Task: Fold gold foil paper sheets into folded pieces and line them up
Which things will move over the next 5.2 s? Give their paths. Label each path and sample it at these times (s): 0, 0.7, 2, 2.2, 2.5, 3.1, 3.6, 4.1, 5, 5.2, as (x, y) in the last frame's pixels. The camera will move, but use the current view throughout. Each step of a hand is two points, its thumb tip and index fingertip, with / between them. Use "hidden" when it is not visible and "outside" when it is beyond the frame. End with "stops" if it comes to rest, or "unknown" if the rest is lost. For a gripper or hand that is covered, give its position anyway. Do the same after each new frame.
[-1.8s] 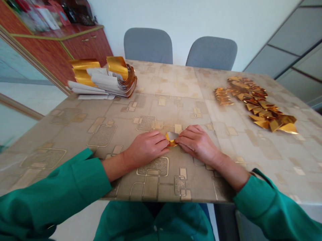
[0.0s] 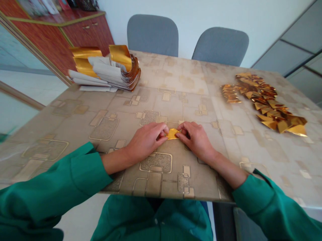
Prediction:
left hand: (166, 137)/(166, 136) (168, 139)/(176, 136) (166, 151)/(173, 140) (164, 156)/(173, 140) (161, 159)/(171, 140) (172, 139)/(171, 139) (168, 146)/(171, 142) (163, 151)/(167, 142) (162, 142)/(165, 139) (167, 139)/(170, 136)

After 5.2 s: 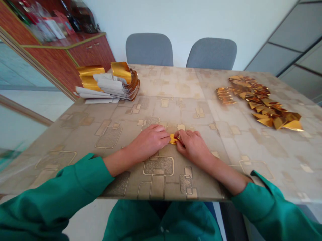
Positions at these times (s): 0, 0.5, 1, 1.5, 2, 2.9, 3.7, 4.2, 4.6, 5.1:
small folded gold foil piece: (173, 139) (176, 139) (176, 139) (172, 138) (172, 140) (173, 136) (175, 136) (176, 133) (176, 130) (174, 129)
left hand: (168, 143)/(171, 140) (174, 146)/(176, 143) (176, 154)/(178, 145) (170, 151)/(174, 144) (164, 145)/(168, 139) (172, 140)/(172, 137) (173, 134)/(173, 136) (170, 130)/(171, 127) (176, 133)/(176, 136) (175, 131)/(173, 133)
right hand: (180, 141)/(177, 139) (178, 140)/(176, 140) (176, 133)/(176, 135) (177, 136)/(177, 138) (173, 139)/(173, 141) (175, 139)/(177, 139) (179, 136)/(179, 139) (182, 132)/(180, 136) (179, 134)/(179, 136) (176, 134)/(174, 127)

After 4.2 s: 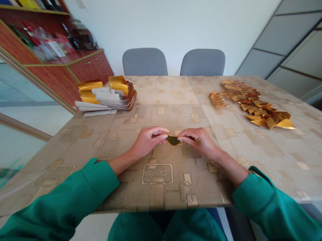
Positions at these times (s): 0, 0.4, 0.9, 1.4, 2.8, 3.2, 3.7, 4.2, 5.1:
left hand: (167, 137)/(168, 134) (173, 140)/(173, 142) (172, 138)/(170, 140) (172, 142)/(168, 132) (170, 143)/(169, 140) (169, 143)/(169, 141) (167, 143)/(168, 142) (167, 144)/(168, 142) (169, 141)/(169, 137)
right hand: (178, 138)/(177, 142) (176, 140)/(176, 142) (173, 140)/(171, 134) (177, 143)/(173, 133) (179, 140)/(175, 139) (179, 142)/(175, 140) (180, 143)/(176, 140) (179, 140)/(176, 139) (181, 138)/(178, 134)

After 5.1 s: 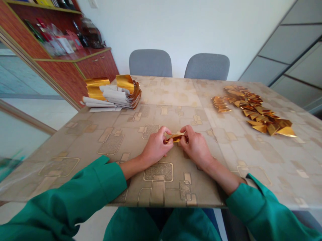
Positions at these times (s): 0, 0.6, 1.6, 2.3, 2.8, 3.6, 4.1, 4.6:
small folded gold foil piece: (175, 137) (174, 139) (194, 123) (227, 112) (227, 114) (225, 109) stops
left hand: (171, 141)/(171, 136) (170, 141)/(172, 139) (173, 141)/(173, 128) (171, 140)/(173, 131) (171, 141)/(174, 131) (169, 141)/(175, 133) (154, 107)/(161, 106) (125, 84)/(119, 84)
right hand: (183, 138)/(180, 134) (180, 139)/(178, 136) (201, 122)/(201, 123) (232, 113)/(232, 113) (233, 114)/(233, 116) (231, 110)/(232, 108) (226, 115)/(226, 112) (210, 122)/(207, 121)

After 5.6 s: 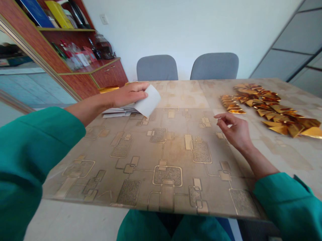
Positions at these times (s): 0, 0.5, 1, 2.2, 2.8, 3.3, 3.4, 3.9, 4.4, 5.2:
gold foil sheet with white back: (147, 101) (192, 154) (187, 148) (191, 151) (190, 150) stops
left hand: (146, 96)/(148, 97) (184, 136)/(183, 137) (177, 155)/(184, 157) (190, 189)/(193, 159) (190, 189)/(194, 160) (191, 187)/(195, 161) (191, 187)/(195, 161) (186, 186)/(194, 160) (177, 182)/(184, 162) (187, 164)/(184, 158)
right hand: (218, 120)/(215, 118) (199, 146)/(187, 141) (199, 161)/(197, 162) (196, 145)/(199, 149) (195, 143)/(198, 147) (196, 141)/(198, 137) (197, 144)/(198, 147) (199, 165)/(198, 161) (198, 166)/(193, 161) (195, 160)/(194, 156)

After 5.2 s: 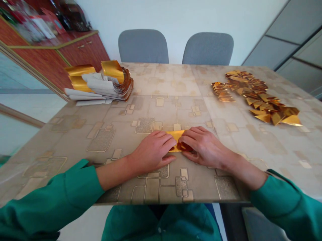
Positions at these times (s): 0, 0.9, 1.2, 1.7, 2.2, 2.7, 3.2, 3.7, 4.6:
left hand: (175, 154)/(172, 148) (172, 147)/(169, 149) (169, 144)/(170, 145) (170, 140)/(174, 134) (178, 155)/(181, 137) (181, 170)/(181, 141) (181, 170)/(181, 141) (180, 168)/(181, 141) (170, 165)/(170, 141)
right hand: (183, 150)/(182, 146) (183, 145)/(187, 149) (187, 143)/(187, 146) (185, 133)/(185, 137) (183, 133)/(184, 135) (183, 132)/(185, 135) (184, 131)/(186, 135) (186, 130)/(185, 132) (181, 146)/(179, 141)

